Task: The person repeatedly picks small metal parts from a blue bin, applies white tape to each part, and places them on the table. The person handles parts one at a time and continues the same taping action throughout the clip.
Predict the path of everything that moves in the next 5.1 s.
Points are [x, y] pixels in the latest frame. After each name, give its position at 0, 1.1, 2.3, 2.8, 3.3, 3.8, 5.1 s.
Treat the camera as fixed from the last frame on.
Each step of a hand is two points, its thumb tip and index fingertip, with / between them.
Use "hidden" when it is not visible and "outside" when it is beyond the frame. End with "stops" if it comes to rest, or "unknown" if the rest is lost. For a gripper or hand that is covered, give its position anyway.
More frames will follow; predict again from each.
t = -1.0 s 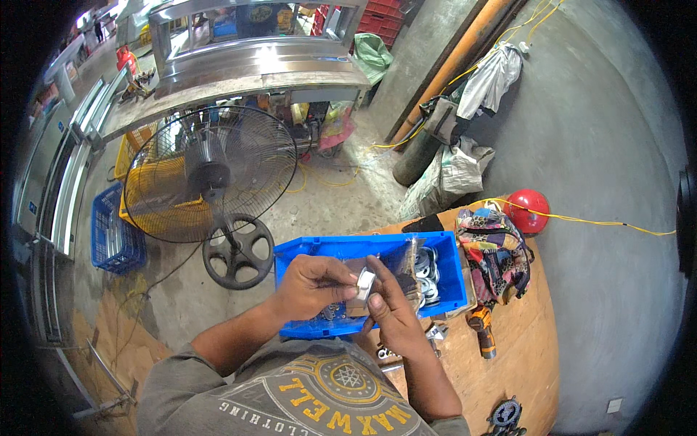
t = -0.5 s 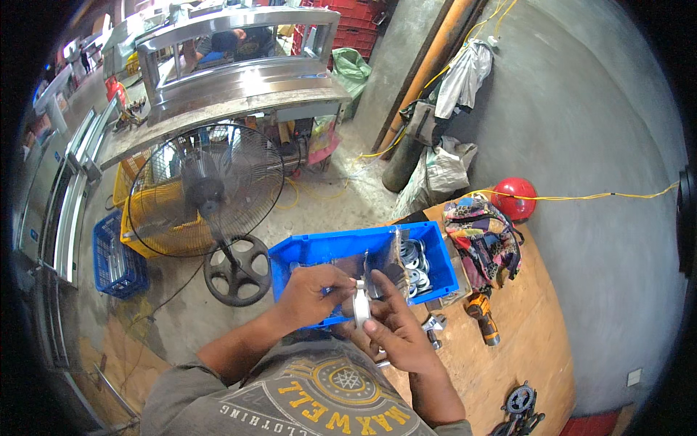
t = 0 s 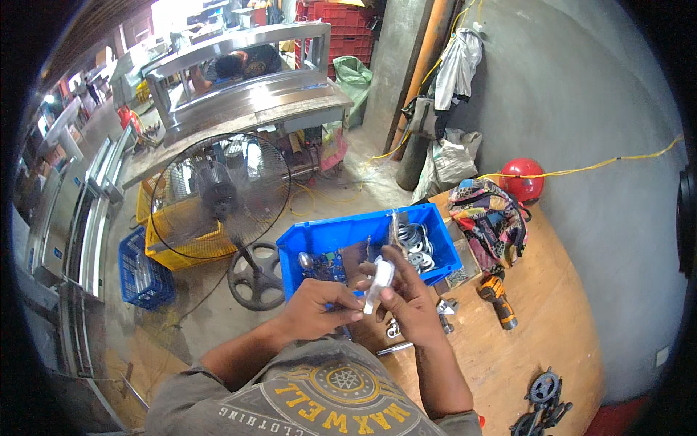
white thread-seal tape roll: [382, 276] [404, 340] [430, 353] [395, 260] hidden hidden hidden
left hand: [357, 316]/[356, 308] [380, 349]/[385, 341] [350, 317]/[350, 292] [343, 308]/[336, 299] [315, 286]/[316, 284] [361, 283]/[371, 273] [353, 259]/[358, 253]
right hand: [380, 292]/[384, 250] [386, 353]/[385, 347] [426, 353]/[432, 343] [392, 267]/[398, 252] [325, 278]/[324, 262] [348, 294]/[350, 285] [338, 287]/[338, 283]

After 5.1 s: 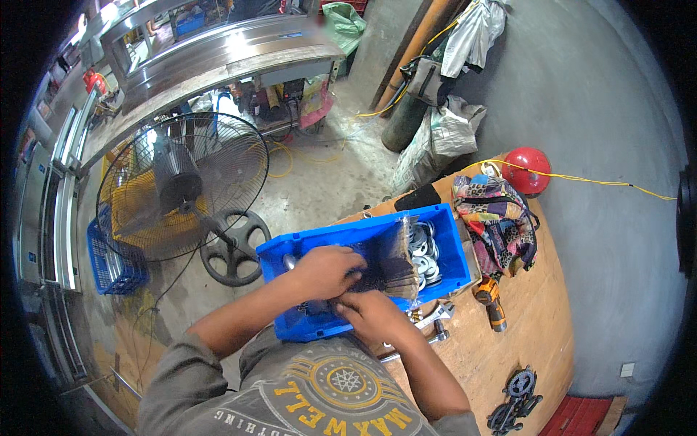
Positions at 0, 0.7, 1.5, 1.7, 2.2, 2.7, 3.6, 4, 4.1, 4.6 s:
white thread-seal tape roll: hidden [410, 330] [424, 365] [427, 372] [433, 386] hidden hidden hidden hidden hidden
left hand: [352, 275]/[358, 267] [364, 261]/[362, 261] [366, 305]/[365, 301] [386, 354]/[387, 344] [374, 306]/[381, 292] [423, 384]/[432, 371] [422, 392]/[434, 379] [401, 358]/[406, 351] [393, 350]/[397, 343] [377, 291]/[383, 283]
right hand: [338, 313]/[334, 302] [395, 321]/[393, 312] [368, 316]/[375, 301] [433, 329]/[441, 322] [433, 382]/[434, 379] [424, 383]/[427, 372] [426, 384]/[420, 379] [412, 375]/[416, 363] [414, 377]/[420, 365] [395, 381]/[402, 369]

